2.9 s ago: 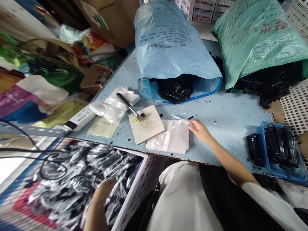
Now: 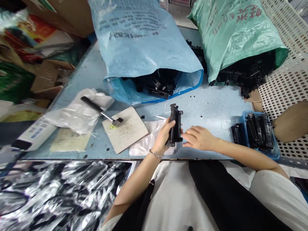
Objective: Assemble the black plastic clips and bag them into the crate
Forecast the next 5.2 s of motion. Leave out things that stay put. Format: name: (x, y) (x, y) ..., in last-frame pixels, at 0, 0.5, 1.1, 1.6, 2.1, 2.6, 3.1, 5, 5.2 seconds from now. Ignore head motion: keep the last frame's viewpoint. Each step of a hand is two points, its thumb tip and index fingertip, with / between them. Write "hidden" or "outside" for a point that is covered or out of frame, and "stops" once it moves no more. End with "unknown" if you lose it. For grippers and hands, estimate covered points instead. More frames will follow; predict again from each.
black plastic clip: (175, 124) (175, 122) (206, 135) stops
black plastic clip: hidden hidden hidden (170, 125) (172, 125) (192, 138) (199, 138) stops
black plastic clip: hidden hidden hidden hidden hidden hidden (165, 118) (187, 137) (187, 137)
left hand: (177, 122)/(177, 117) (175, 122)/(178, 122) (179, 126)/(178, 120) (173, 121)/(167, 113) unknown
right hand: (182, 141)/(184, 139) (182, 134)/(185, 136) (164, 97)/(164, 96) (179, 117)/(180, 114) (179, 145)/(181, 141) (165, 92)/(169, 90) (177, 121)/(178, 119) (179, 108)/(182, 117) (178, 110)/(180, 119)

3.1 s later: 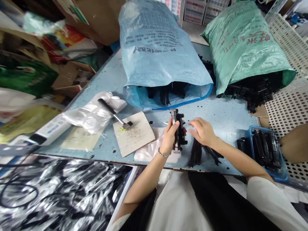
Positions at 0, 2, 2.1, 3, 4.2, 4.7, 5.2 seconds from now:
black plastic clip: (178, 130) (204, 147) stops
black plastic clip: hidden (185, 136) (182, 138) (180, 144) (195, 144) stops
left hand: (178, 120)/(179, 118) (188, 132)/(181, 119) (185, 130)/(180, 120) (183, 135)/(182, 132) (193, 136)/(186, 129) (191, 136)/(182, 120) (189, 135)/(183, 121)
right hand: (186, 131)/(186, 128) (189, 119)/(191, 128) (188, 121)/(188, 129) (191, 134)/(191, 138) (190, 120)/(194, 130) (193, 124)/(193, 133) (192, 123)/(192, 134)

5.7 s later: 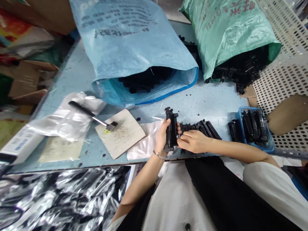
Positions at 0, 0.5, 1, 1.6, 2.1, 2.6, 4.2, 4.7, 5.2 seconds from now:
black plastic clip: (184, 130) (184, 130) (184, 130) (184, 130) (184, 130) (184, 130) (184, 130) (185, 131) (179, 135)
black plastic clip: (171, 130) (177, 140) (176, 137) (183, 141) (189, 134) (170, 124) hidden hidden hidden
left hand: (173, 119)/(176, 121) (179, 132)/(176, 128) (176, 133)/(176, 130) (183, 139)/(178, 132) (168, 138)/(167, 140) (162, 139)/(163, 141) (49, 214)/(33, 230) (167, 136)/(168, 138) (160, 138)/(166, 133)
right hand: (177, 145)/(178, 144) (205, 139)/(211, 127) (204, 135)/(209, 125) (183, 162)/(185, 144) (191, 148)/(190, 143) (174, 133)/(173, 135) (182, 145)/(179, 143) (186, 137)/(192, 135) unknown

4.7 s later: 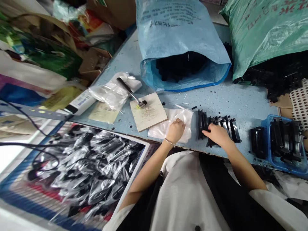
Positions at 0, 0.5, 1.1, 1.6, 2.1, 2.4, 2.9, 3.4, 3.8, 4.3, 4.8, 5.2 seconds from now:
black plastic clip: (224, 126) (224, 126) (224, 126) (224, 126) (224, 126) (224, 126) (224, 126) (224, 126) (224, 126) (224, 126) (224, 126) (215, 129)
black plastic clip: (215, 123) (215, 123) (215, 123) (215, 123) (215, 123) (212, 129) (205, 126) (193, 129) (193, 123) hidden hidden hidden
black plastic clip: (203, 125) (198, 126) (189, 128) (171, 133) hidden hidden hidden hidden hidden hidden hidden hidden
small clear plastic bag: (178, 122) (179, 124) (187, 124) (170, 130) hidden hidden hidden hidden hidden hidden hidden hidden
small clear plastic bag: hidden hidden hidden hidden (175, 125) (175, 125) (176, 125) (176, 126) (192, 121) hidden hidden hidden
left hand: (185, 125)/(185, 127) (179, 125)/(184, 122) (194, 150)/(201, 137) (177, 153)/(179, 142) unknown

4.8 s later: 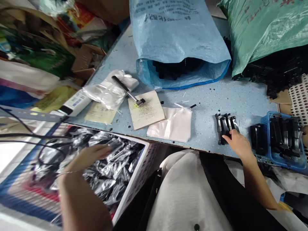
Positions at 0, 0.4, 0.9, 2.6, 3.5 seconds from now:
black plastic clip: (233, 126) (233, 126) (233, 126) (232, 128) (203, 130)
black plastic clip: (223, 128) (216, 128) (200, 133) hidden hidden
left hand: (127, 142)/(125, 145) (185, 123)/(185, 126) (176, 123)/(182, 119) (135, 140)/(133, 143) (176, 124)/(181, 122)
right hand: (224, 135)/(229, 134) (218, 135)/(218, 136) (195, 138)/(192, 141) (233, 133)/(237, 132) (201, 136)/(199, 136)

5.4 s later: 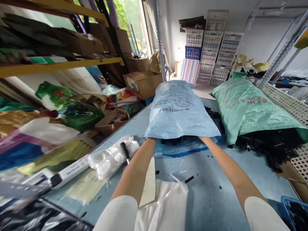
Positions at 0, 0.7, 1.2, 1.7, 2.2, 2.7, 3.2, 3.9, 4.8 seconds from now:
black plastic clip: hidden hidden (196, 181) outside outside outside outside stops
black plastic clip: hidden hidden hidden hidden (198, 195) (198, 195) (191, 202) (196, 198) (210, 230)
black plastic clip: hidden hidden hidden hidden (204, 148) (204, 148) (204, 148) (204, 148) (220, 182)
right hand: (192, 131)/(192, 129) (192, 139)/(192, 134) (197, 166)/(199, 162) (207, 200)/(203, 206) outside (200, 211)/(202, 209) (194, 206)/(196, 203) outside (224, 188)/(228, 185)

